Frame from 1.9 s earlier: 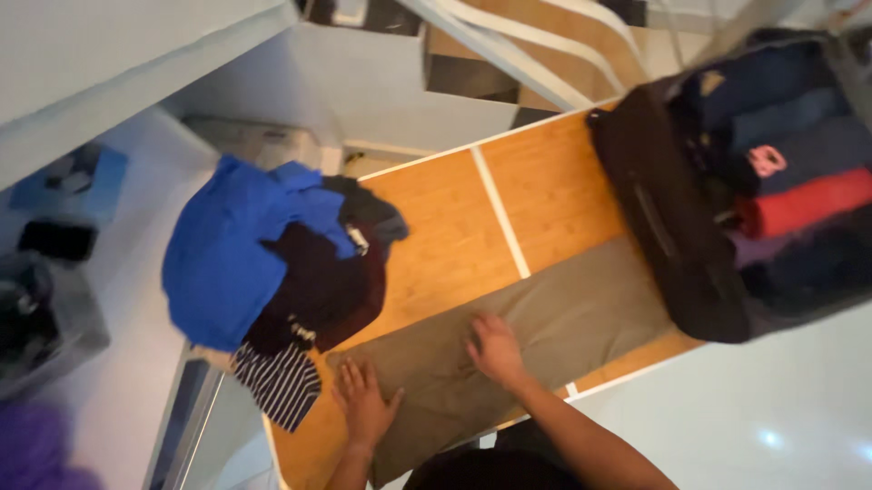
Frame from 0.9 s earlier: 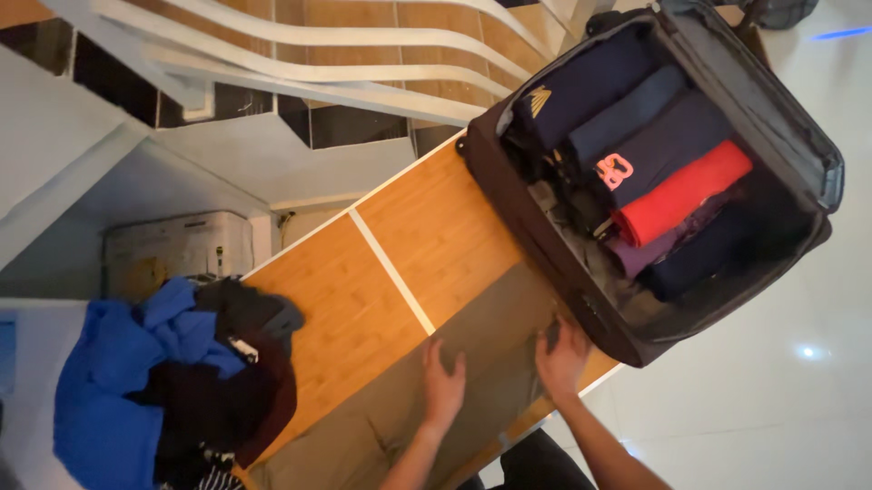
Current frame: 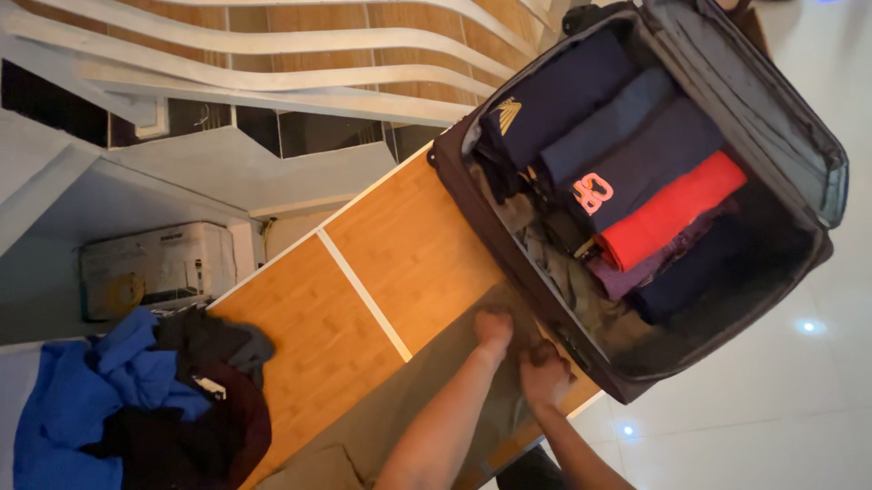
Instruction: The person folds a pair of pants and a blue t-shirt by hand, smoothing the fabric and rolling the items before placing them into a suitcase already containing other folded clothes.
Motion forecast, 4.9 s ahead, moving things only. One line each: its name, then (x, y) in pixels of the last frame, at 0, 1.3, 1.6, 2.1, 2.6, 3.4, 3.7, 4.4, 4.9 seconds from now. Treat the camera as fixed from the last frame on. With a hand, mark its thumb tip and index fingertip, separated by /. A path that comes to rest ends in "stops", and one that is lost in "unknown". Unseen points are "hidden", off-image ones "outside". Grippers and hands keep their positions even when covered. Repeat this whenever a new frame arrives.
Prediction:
olive-brown pants: (395, 429) (392, 459) (373, 474) (364, 473) (356, 485) (367, 482) (396, 445) (373, 458) (367, 470)
left hand: (503, 308)/(502, 307) (406, 373)/(406, 366) (374, 406)/(373, 399) (367, 433)/(346, 418) (388, 439)/(357, 417) (432, 445)/(402, 424) (457, 392)/(436, 375) (359, 401)/(368, 390) (309, 448)/(312, 438)
right hand: (522, 353)/(536, 350) (445, 453)/(441, 423) outside/(406, 464) (414, 469)/(414, 446) (374, 446)/(362, 410) (440, 405)/(449, 389) (463, 366)/(474, 359) (422, 479)/(419, 454) outside

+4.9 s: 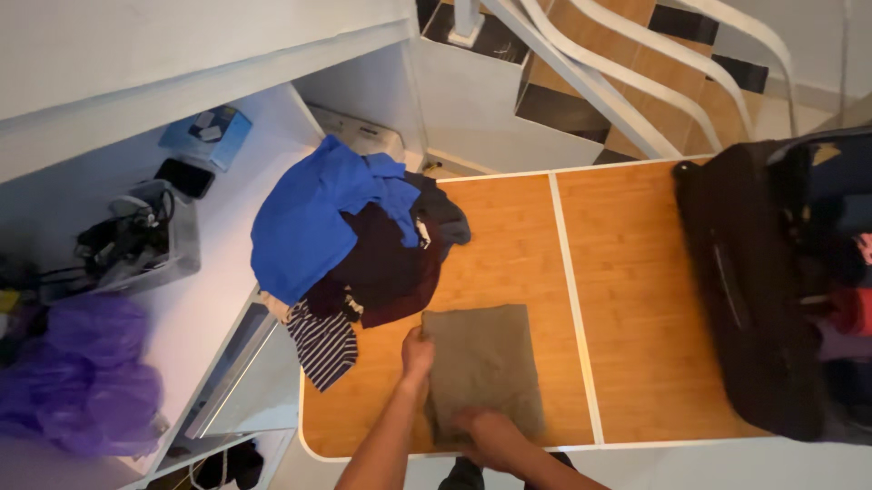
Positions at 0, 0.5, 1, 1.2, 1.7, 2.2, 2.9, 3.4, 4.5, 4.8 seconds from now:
olive-brown pants: (481, 374) (479, 377) (495, 347) (502, 341) (514, 351) (514, 374) (513, 374) (516, 372) (514, 351) (511, 344)
left hand: (432, 331)/(433, 326) (490, 387)/(461, 362) (512, 370)/(480, 322) (511, 375)/(501, 319) (496, 404)/(499, 375) (480, 403)/(473, 399) (474, 386)/(460, 381) (487, 414)/(489, 398) (467, 353)/(460, 343) (465, 337)/(452, 339)
right hand: (465, 443)/(456, 417) (477, 359)/(465, 332) (508, 335)/(510, 303) (532, 357)/(545, 328) (556, 402)/(543, 378) (564, 392)/(561, 389) (562, 371)/(571, 366) (563, 372)/(576, 360) (563, 340)/(561, 328) (558, 325)/(562, 314)

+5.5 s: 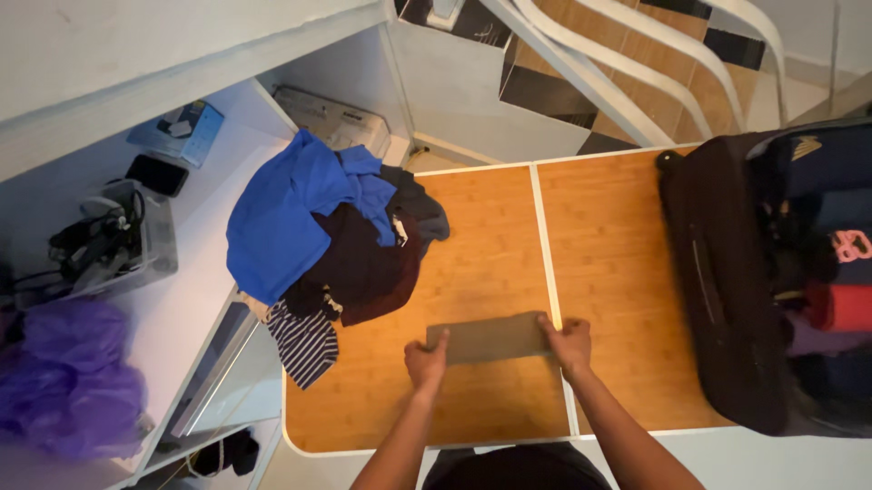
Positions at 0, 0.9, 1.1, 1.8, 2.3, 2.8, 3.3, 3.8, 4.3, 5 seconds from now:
olive-brown pants: (490, 339) (501, 350) (507, 355) (570, 416) (633, 427) (699, 401) (812, 375) outside (854, 358) (839, 369)
left hand: (445, 332)/(424, 346) (458, 381)/(453, 369) (463, 400)/(462, 387) (516, 479)/(521, 453) outside/(589, 473) (670, 481)/(663, 452) (786, 431)/(776, 411) (849, 369)/(823, 358) (793, 355)/(782, 350) (756, 354)/(744, 346)
right hand: (540, 319)/(571, 325) (554, 324)/(546, 320) (561, 320)/(548, 315) (639, 381)/(616, 370) (705, 383)/(689, 377) (788, 358)/(755, 346) outside outside outside outside

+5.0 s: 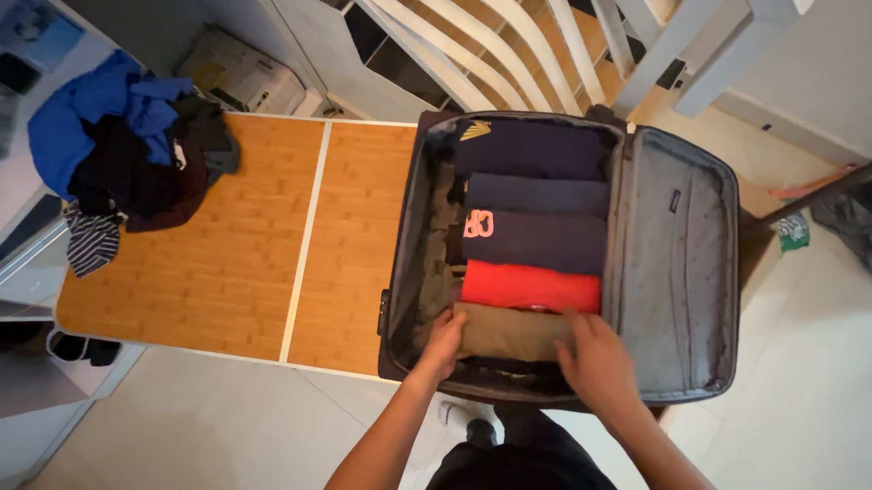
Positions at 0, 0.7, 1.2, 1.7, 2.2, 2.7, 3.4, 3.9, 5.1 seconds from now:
olive-brown pants: (518, 335) (526, 333) (527, 326) (501, 313) (505, 292) (505, 292) hidden hidden hidden
left hand: (463, 313)/(469, 309) (501, 343)/(502, 325) (503, 335)/(508, 313) (483, 351)/(467, 329) (463, 382)/(428, 366) (405, 376)/(369, 366) (299, 386)/(260, 378) (291, 373)/(255, 361) (152, 269)/(121, 248)
right hand: (560, 343)/(568, 306) (559, 354)/(544, 312) (566, 334)/(553, 303) (503, 331)/(507, 299) (451, 368)/(427, 338) (413, 361)/(395, 330) (323, 353)/(303, 319) (291, 347)/(273, 314) (156, 265)/(148, 232)

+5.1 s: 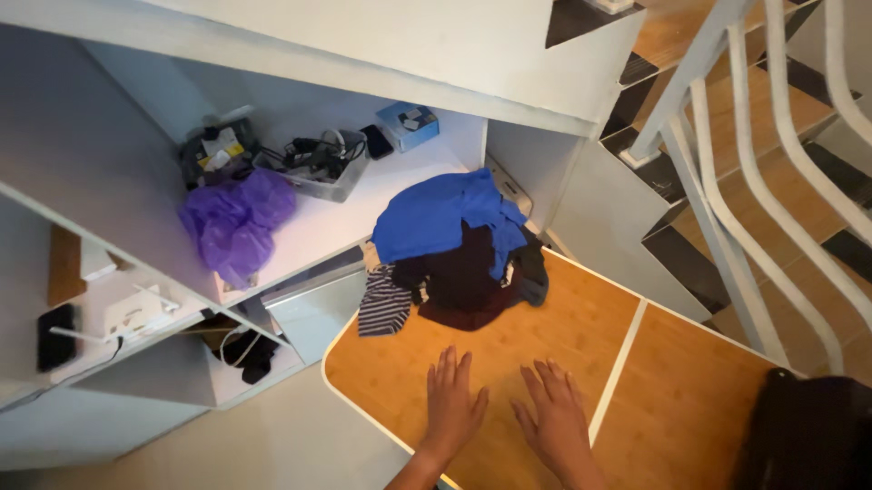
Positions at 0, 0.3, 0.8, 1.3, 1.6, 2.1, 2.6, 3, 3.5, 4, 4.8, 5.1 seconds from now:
blue t-shirt with white smiley print: (429, 215) (429, 215) (429, 215) (428, 209) (427, 204) (450, 244) (477, 320) (515, 424) (567, 478) (547, 463) (539, 459) (555, 472)
left hand: (486, 391)/(467, 355) (462, 318)/(450, 291) (471, 252)/(456, 231) (449, 225)/(448, 222) (446, 223)/(447, 219) (502, 315)/(503, 310) (591, 432)/(594, 417) outside/(638, 466) (591, 476)/(588, 465) (571, 461)/(586, 429) (586, 438)/(586, 437) (595, 442)/(599, 439)
right hand: (517, 403)/(527, 368) (482, 350)/(491, 319) (474, 331)/(487, 304) (483, 338)/(496, 314) (486, 340)/(500, 316) (498, 376)/(529, 336) (582, 441)/(590, 420) outside/(636, 487) outside (651, 470)/(651, 439) (616, 470)/(622, 450) outside/(626, 466)

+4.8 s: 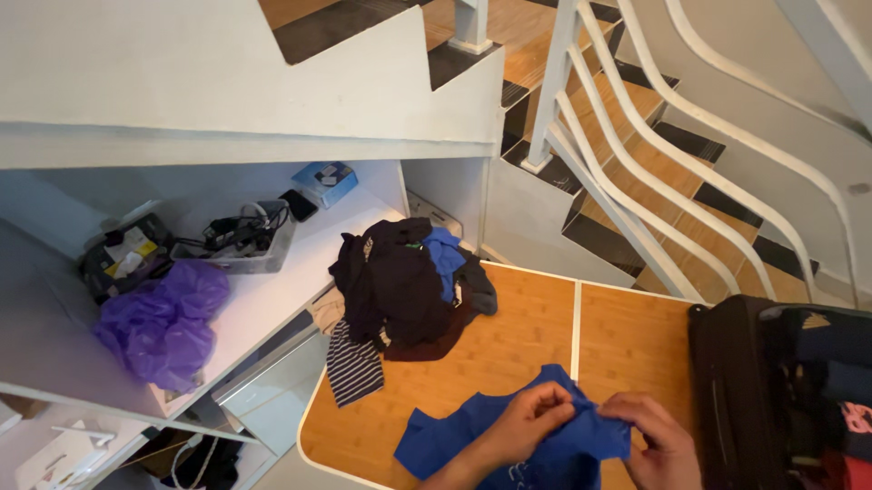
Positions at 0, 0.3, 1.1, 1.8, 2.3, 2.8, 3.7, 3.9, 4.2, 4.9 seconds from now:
blue t-shirt with white smiley print: (538, 449) (556, 453) (557, 466) (594, 456) (585, 380) (547, 454) (610, 401) (613, 387) (596, 291) (566, 350)
left hand: (572, 413)/(572, 413) (580, 411)/(582, 408) (584, 447)/(581, 432) (569, 482)/(577, 458) (516, 393)/(524, 368) (540, 449)/(562, 415) (469, 356)/(472, 336) (461, 286)/(472, 273) (476, 205)/(487, 187) (447, 417)/(454, 403)
right hand: (605, 432)/(604, 412) (641, 451)/(611, 423) (615, 434)/(605, 421) (736, 468)/(722, 447) (855, 388)/(865, 377) (592, 444)/(578, 423) (713, 408)/(725, 380) (710, 362)/(726, 352) (724, 273)/(750, 268) (650, 415)/(643, 404)

